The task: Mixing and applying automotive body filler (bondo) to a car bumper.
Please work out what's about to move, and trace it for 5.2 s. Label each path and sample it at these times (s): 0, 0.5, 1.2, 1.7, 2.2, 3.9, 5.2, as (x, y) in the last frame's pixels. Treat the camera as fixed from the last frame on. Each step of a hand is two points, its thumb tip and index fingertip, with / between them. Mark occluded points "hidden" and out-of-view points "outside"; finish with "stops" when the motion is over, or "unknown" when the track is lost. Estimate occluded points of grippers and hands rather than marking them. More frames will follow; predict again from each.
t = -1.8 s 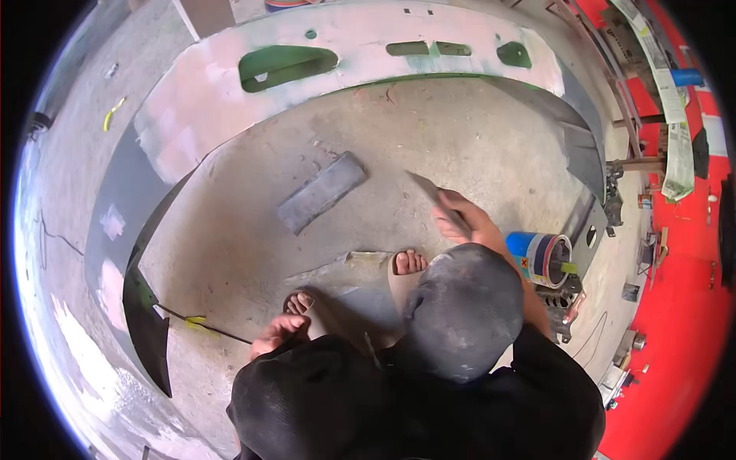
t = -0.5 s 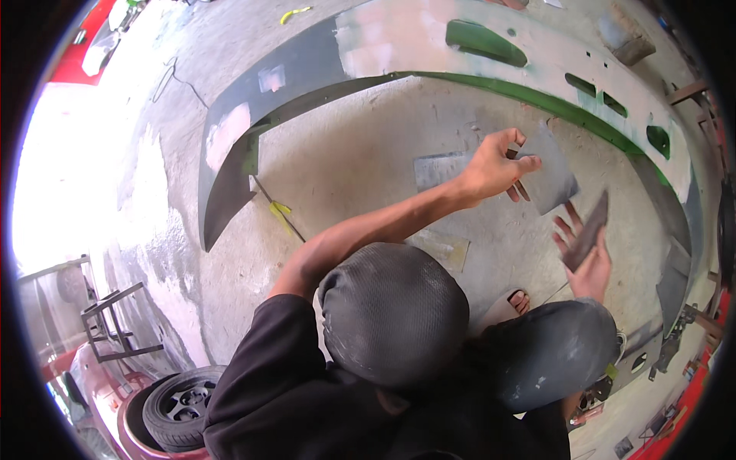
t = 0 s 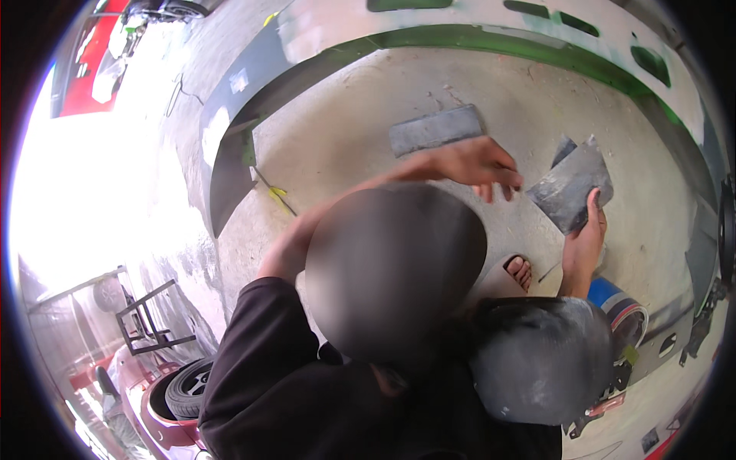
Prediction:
dark metal spreader plate: (572, 189) (594, 264) (544, 359) (534, 394) (557, 399) (608, 386) (616, 377)
light gray metal spreader plate: (563, 153) (570, 241) (558, 336) (544, 382) (570, 390) (623, 391) (632, 382)
long putty knife with yellow handle: (625, 348) (625, 348) (627, 347) (623, 325) hidden (601, 322) hidden
left hand: (518, 182)/(510, 192) (508, 127)/(513, 129) (626, 349)/(632, 348) (630, 311)/(634, 312) (613, 315)/(614, 314) (611, 320)/(616, 310) (607, 307)/(607, 306)
right hand: (597, 193)/(581, 186) (610, 273)/(585, 284) (552, 366)/(534, 366) (538, 409)/(542, 396) (558, 413)/(564, 398) (595, 404)/(601, 392) (606, 397)/(608, 382)

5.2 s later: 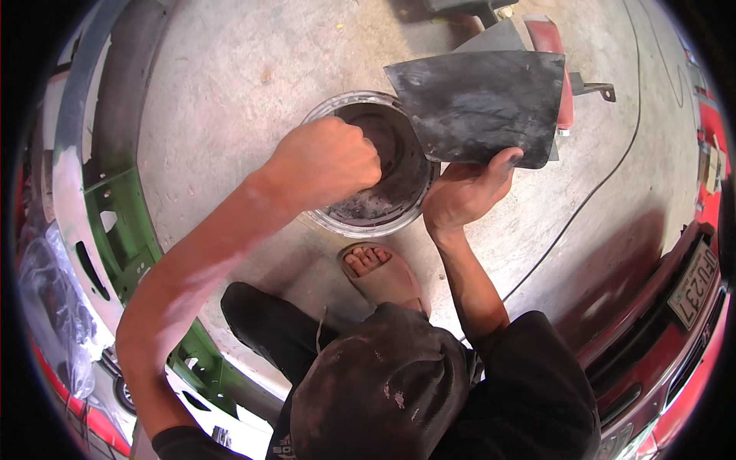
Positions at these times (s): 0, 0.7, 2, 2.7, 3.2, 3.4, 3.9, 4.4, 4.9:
dark metal spreader plate: (481, 108) (476, 106) (393, 215) (374, 250) (385, 219) (392, 212) (433, 175) (412, 170) (394, 180)
light gray metal spreader plate: (497, 40) (495, 41) (466, 155) (380, 179) (309, 203) (314, 194) (395, 147) (469, 112) (456, 111)
long putty knife with yellow handle: hidden (330, 174) (293, 261) (266, 255) (231, 310) (250, 296) (290, 238) (293, 207) (281, 211)
left hand: (344, 167)/(342, 165) (309, 167)/(282, 164) (239, 317)/(230, 304) (209, 306)/(200, 259) (159, 367)/(135, 359) (173, 361)/(140, 338) (199, 320)/(180, 266) (226, 272)/(213, 221) (204, 259)/(183, 254)
right hand: (522, 157)/(496, 113) (511, 162)/(485, 117) (456, 186)/(431, 235) (428, 205)/(410, 251) (438, 189)/(425, 229) (448, 185)/(431, 224) (493, 153)/(470, 202) (464, 148)/(448, 199) (456, 152)/(444, 200)

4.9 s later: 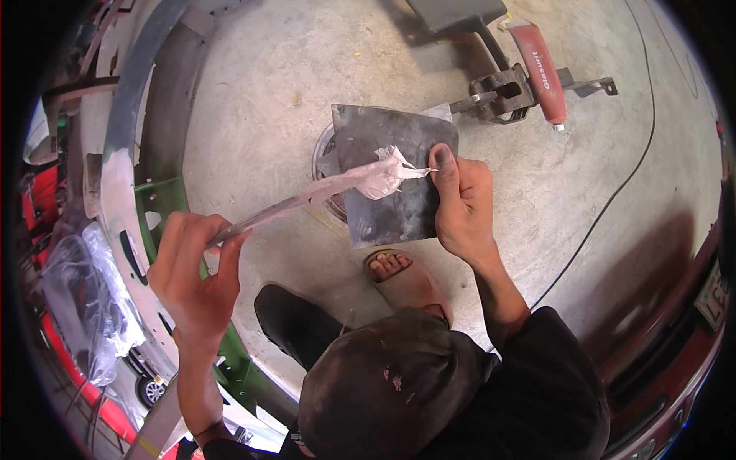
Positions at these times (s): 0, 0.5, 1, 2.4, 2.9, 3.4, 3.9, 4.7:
dark metal spreader plate: (391, 175) (399, 168) (399, 164) (498, 118) (480, 102) (479, 105) (464, 105) (469, 110)
light gray metal spreader plate: (437, 115) (443, 114) (447, 117) (477, 61) (482, 41) (489, 43) (473, 44) (474, 48)
long putty knife with yellow handle: (301, 200) (297, 193) (301, 219) (347, 173) (375, 181) (375, 184) hidden hidden
left hand: (238, 235)/(222, 224) (235, 248)/(214, 236) (251, 267)/(240, 224) (291, 208)/(292, 204) (330, 165)/(335, 162) (339, 158)/(344, 155) (345, 177)/(350, 171) (349, 153)/(354, 146)
right hand: (436, 147)/(438, 193) (436, 147)/(437, 192) (432, 151)/(437, 189) (554, 143)/(519, 165) (525, 141)/(482, 154) (515, 154)/(476, 161) (497, 151)/(463, 161) (500, 150)/(470, 157)

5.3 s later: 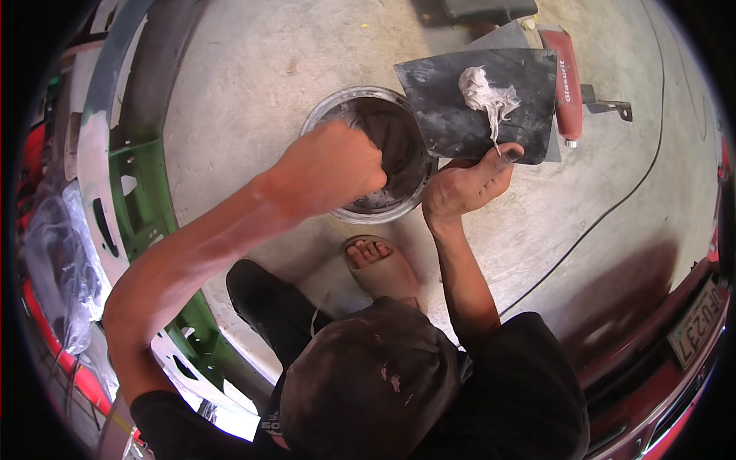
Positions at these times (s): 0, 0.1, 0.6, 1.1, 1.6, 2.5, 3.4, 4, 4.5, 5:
dark metal spreader plate: (481, 105) (483, 105) (481, 102) (470, 111) (406, 166) (384, 172) (423, 160) (471, 149) (423, 121) (355, 136)
light gray metal spreader plate: (504, 38) (506, 38) (505, 40) (475, 41) (372, 88) (336, 107) (503, 143) (445, 79) (402, 52) (492, 106)
long putty knife with yellow handle: hidden hidden (339, 173) (223, 212) (247, 193) (246, 209) (221, 205) (333, 149) (316, 142) (316, 142)
left hand: (346, 172)/(343, 170) (347, 174)/(346, 182) (311, 170)/(301, 170) (146, 270)/(122, 247) (163, 276)/(144, 278) (159, 298)/(157, 265) (127, 310)/(100, 280) (292, 170)/(307, 141) (353, 208)/(358, 190) (307, 199)/(326, 172)
right hand: (514, 158)/(475, 149) (514, 157)/(476, 148) (516, 152)/(477, 160) (526, 148)/(484, 165) (477, 170)/(430, 202) (457, 160)/(428, 212) (485, 164)/(453, 200) (534, 170)/(501, 195) (491, 152)/(440, 142) (529, 147)/(474, 97)

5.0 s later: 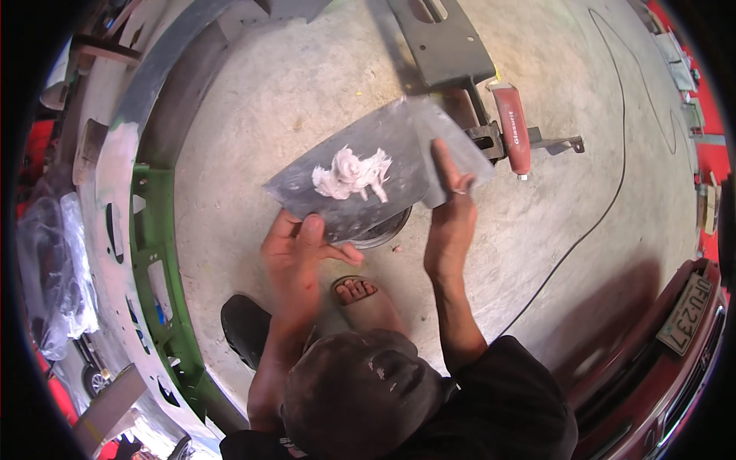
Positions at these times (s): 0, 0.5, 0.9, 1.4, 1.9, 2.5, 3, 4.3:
dark metal spreader plate: (351, 175) (320, 226) (325, 228) (333, 237) (311, 212) (519, 171) (530, 187) (579, 206)
light gray metal spreader plate: (446, 152) (398, 142) (387, 156) (378, 164) (383, 162) (470, 213) (496, 228) hidden
red Glasurit hardener tube: (513, 130) (513, 130) (513, 130) (513, 130) (513, 130) (513, 130) (513, 130) outside
left hand: (315, 216)/(329, 201) (266, 214)/(287, 217) (279, 211)/(297, 219) (287, 219)/(300, 239) (236, 209)/(263, 202) (405, 157)/(411, 169) (508, 117)/(504, 137) outside
right hand: (473, 176)/(436, 148) (381, 189)/(392, 139) (371, 199)/(375, 154) (368, 210)/(370, 162) (365, 225)/(373, 169) (519, 204)/(486, 226) (526, 216)/(510, 221) (589, 258)/(568, 225)

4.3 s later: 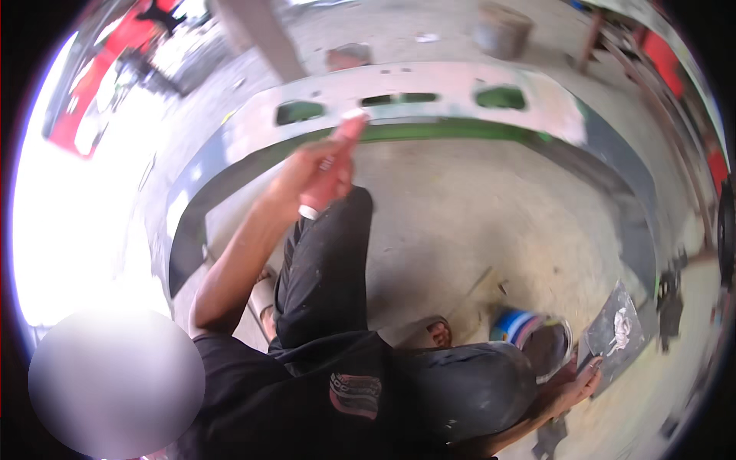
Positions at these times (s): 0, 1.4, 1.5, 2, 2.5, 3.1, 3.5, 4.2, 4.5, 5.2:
dark metal spreader plate: (613, 336) (201, 149) (146, 162) (90, 222) (81, 264) (86, 251) (88, 252) (84, 251) (82, 251) (77, 251)
light gray metal spreader plate: hidden (162, 287) (104, 249) (77, 249) (78, 278) (91, 222) (94, 214) (92, 211) stops
red Glasurit hardener tube: (332, 164) (94, 237) (93, 234) (73, 266) (59, 287) (61, 268) (62, 271) (63, 265) (68, 265) (69, 263)
left hand: (340, 143)/(349, 157) (100, 239)/(113, 248) (96, 235)/(113, 243) (72, 264)/(83, 271) (52, 280)/(63, 278) (59, 262)/(68, 250) (60, 264)/(74, 261) (65, 257)/(77, 257) (71, 262)/(80, 262) (74, 263)/(79, 266)
right hand: (600, 359)/(594, 354) (121, 158)/(191, 110) (100, 160)/(135, 143) (78, 211)/(85, 218) (79, 254)/(86, 264) (85, 230)/(93, 245) (87, 227)/(98, 239) (84, 227)/(95, 242) (83, 228)/(93, 241) (80, 231)/(89, 242)

